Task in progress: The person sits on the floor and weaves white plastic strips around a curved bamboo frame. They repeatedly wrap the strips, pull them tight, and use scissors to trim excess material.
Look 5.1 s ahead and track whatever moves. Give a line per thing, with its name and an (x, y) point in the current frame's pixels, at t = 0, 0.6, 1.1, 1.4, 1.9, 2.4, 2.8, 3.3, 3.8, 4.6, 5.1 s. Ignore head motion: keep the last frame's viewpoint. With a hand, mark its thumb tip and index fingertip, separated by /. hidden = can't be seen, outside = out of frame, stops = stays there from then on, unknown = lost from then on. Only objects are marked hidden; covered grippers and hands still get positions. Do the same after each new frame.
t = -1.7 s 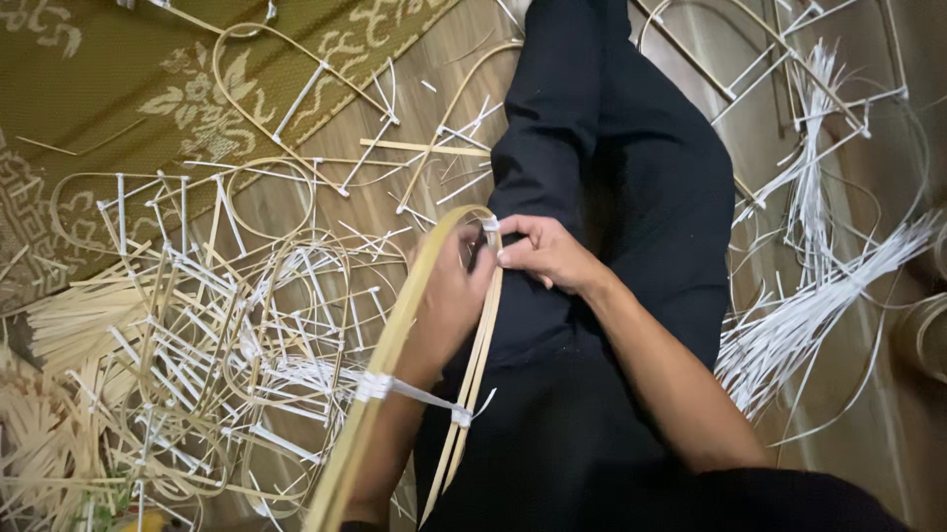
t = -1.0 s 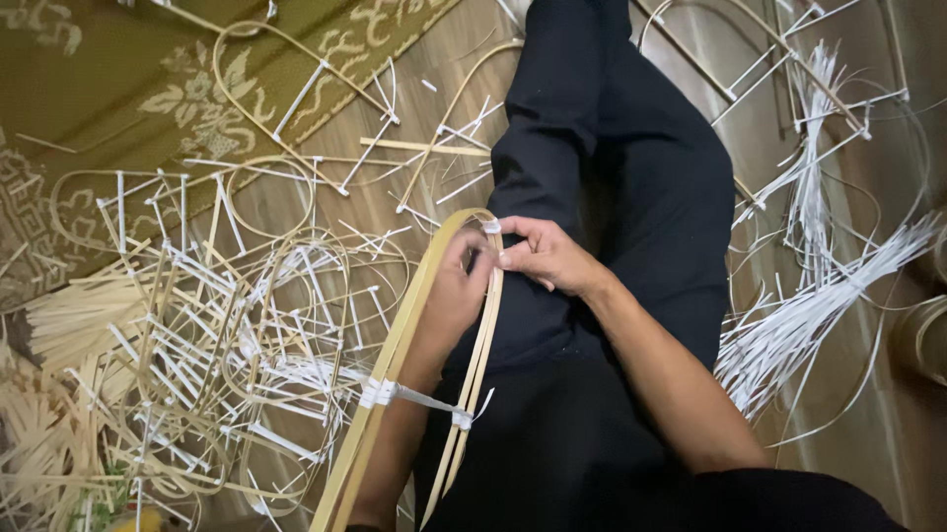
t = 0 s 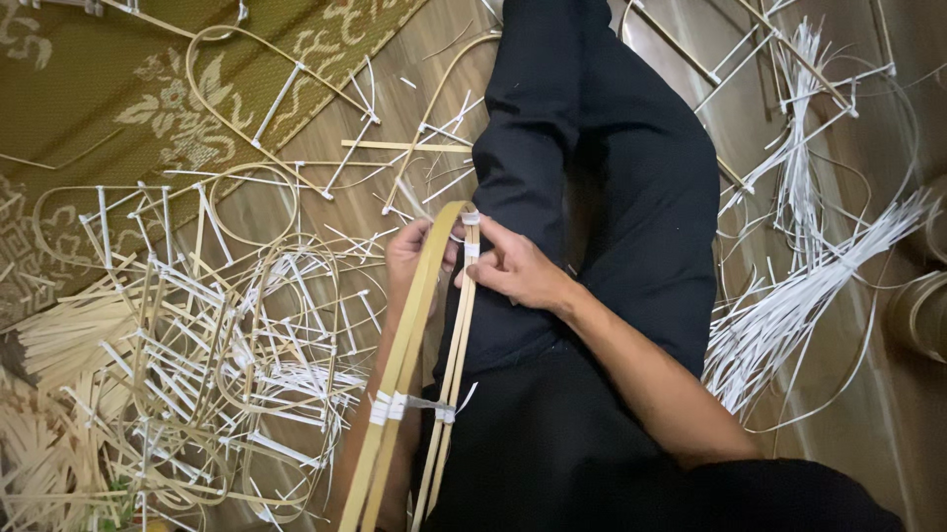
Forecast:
curved bamboo frame with white bindings: (422, 303) (377, 297) (353, 289) (331, 279) (203, 263) (284, 240) (353, 247) (362, 251) (391, 242) (293, 281) (255, 316)
black-handled scissors: hidden hidden hidden hidden hidden hidden (725, 345) (648, 270) (423, 285) (525, 261) (420, 346)
left hand: (446, 233)/(451, 233) (464, 247)/(466, 246) (424, 247)/(421, 229) (456, 288)/(467, 292) (73, 243)/(86, 240) (259, 272)/(268, 259) (323, 277)/(329, 252) (338, 299)/(345, 276) (367, 301)/(385, 285) (230, 293)/(245, 290) (9, 435)/(46, 442)
right hand: (474, 268)/(457, 216) (472, 263)/(451, 211) (470, 260)/(454, 212) (461, 258)/(451, 200) (718, 274)/(718, 274) (638, 327)/(642, 326) (711, 339)/(718, 335) (632, 283)/(652, 243) (462, 310)/(446, 263) (488, 265)/(516, 269) (407, 375)/(429, 363)

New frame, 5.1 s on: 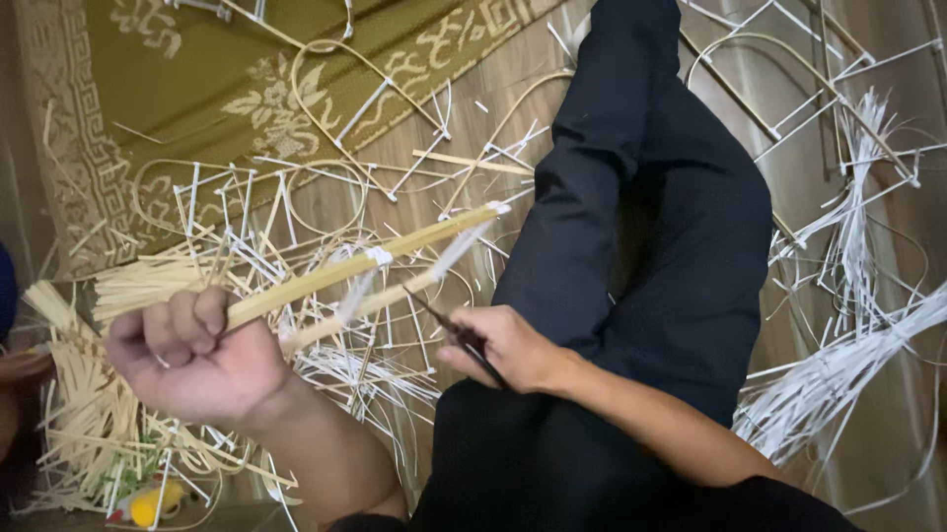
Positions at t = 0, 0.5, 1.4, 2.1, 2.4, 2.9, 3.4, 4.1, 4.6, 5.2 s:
curved bamboo frame with white bindings: (318, 281) (324, 295) (375, 309) (375, 251) (421, 247) (538, 282) (461, 239) (450, 262) (429, 248) (399, 211)
black-handled scissors: (459, 334) (435, 292) (482, 311) hidden hidden hidden hidden hidden hidden hidden
white plastic strip: hidden hidden hidden hidden hidden hidden hidden hidden (816, 284) (794, 319)
left hand: (109, 338)/(137, 349) (116, 413)/(173, 406) (202, 407)/(264, 391) (300, 274)/(299, 250) (368, 237)/(357, 215) (502, 326)/(520, 330) (436, 298)/(450, 302) (433, 328)/(443, 328) (407, 306)/(424, 319) (369, 269)/(398, 279)
right hand: (442, 359)/(464, 353) (429, 321)/(451, 290) (457, 305)/(470, 318) (740, 367)/(743, 382) (688, 379)/(689, 387) (776, 323)/(791, 328) (826, 288)/(846, 285) (830, 279)/(854, 274) (802, 302)/(815, 295) (779, 348)/(789, 339)

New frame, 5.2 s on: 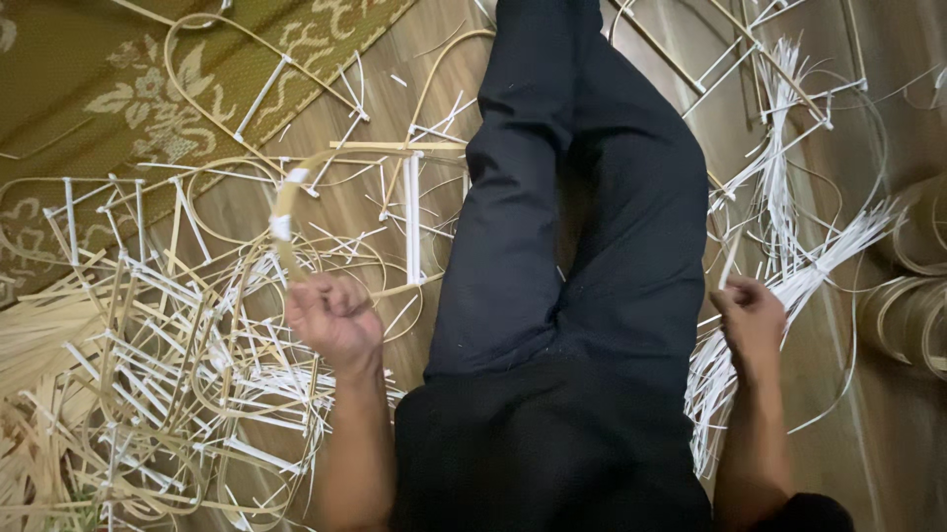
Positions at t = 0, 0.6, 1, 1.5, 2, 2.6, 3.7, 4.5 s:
curved bamboo frame with white bindings: (311, 214) (370, 230) (454, 259) (464, 259) (426, 253) (472, 260) (411, 234) (439, 222)
white plastic strip: (729, 263) (774, 217) (368, 307) (383, 327) (563, 294) (617, 283) (539, 320) (544, 321)
left hand: (287, 287)/(324, 293) (345, 309)/(353, 315) (448, 319)/(454, 312) (433, 302)/(454, 318) (400, 303)/(421, 314) (449, 314)/(459, 329) (403, 328)/(375, 302) (424, 314)/(421, 309)
right hand: (718, 293)/(726, 282) (765, 279)/(771, 268) (512, 321)/(505, 311) (532, 321)/(526, 318) (755, 276)/(751, 273) (541, 357)/(536, 339) (429, 341)/(417, 333) (429, 337)/(424, 328)

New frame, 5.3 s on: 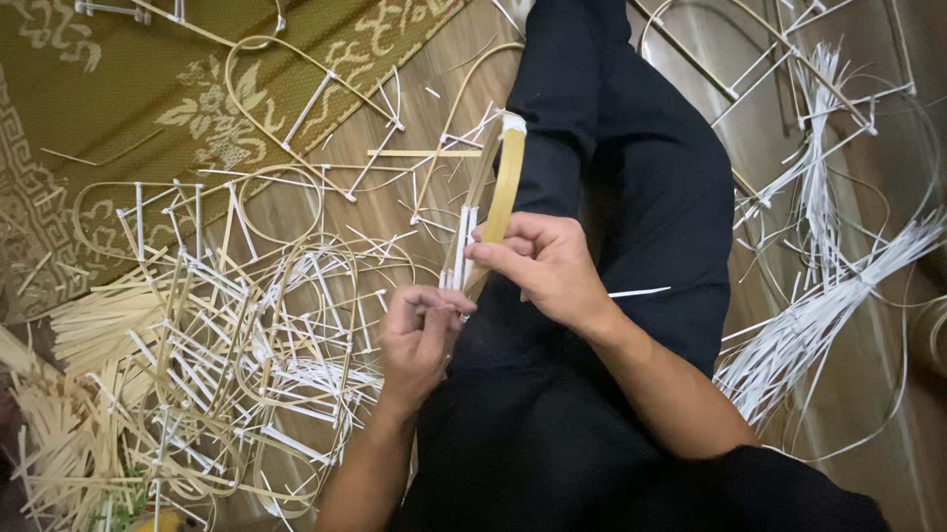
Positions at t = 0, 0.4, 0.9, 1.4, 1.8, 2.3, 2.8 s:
curved bamboo frame with white bindings: (497, 207) (494, 214) (473, 245) (460, 242) (473, 243) (473, 260) (474, 261)
white plastic strip: (624, 293) (617, 293) (596, 303) (591, 309) (587, 309) (559, 269) (514, 289)
left hand: (443, 300)/(443, 302) (445, 337)/(447, 339) (413, 381)/(419, 381) (356, 337)/(361, 311) (465, 277)/(474, 264) (463, 309)/(470, 319) (473, 322)/(476, 331)
right hand: (480, 250)/(472, 241) (479, 245)/(473, 240) (461, 263)/(453, 261) (452, 281)/(448, 282) (458, 307)/(465, 309) (526, 289)/(515, 258) (469, 307)/(462, 299)

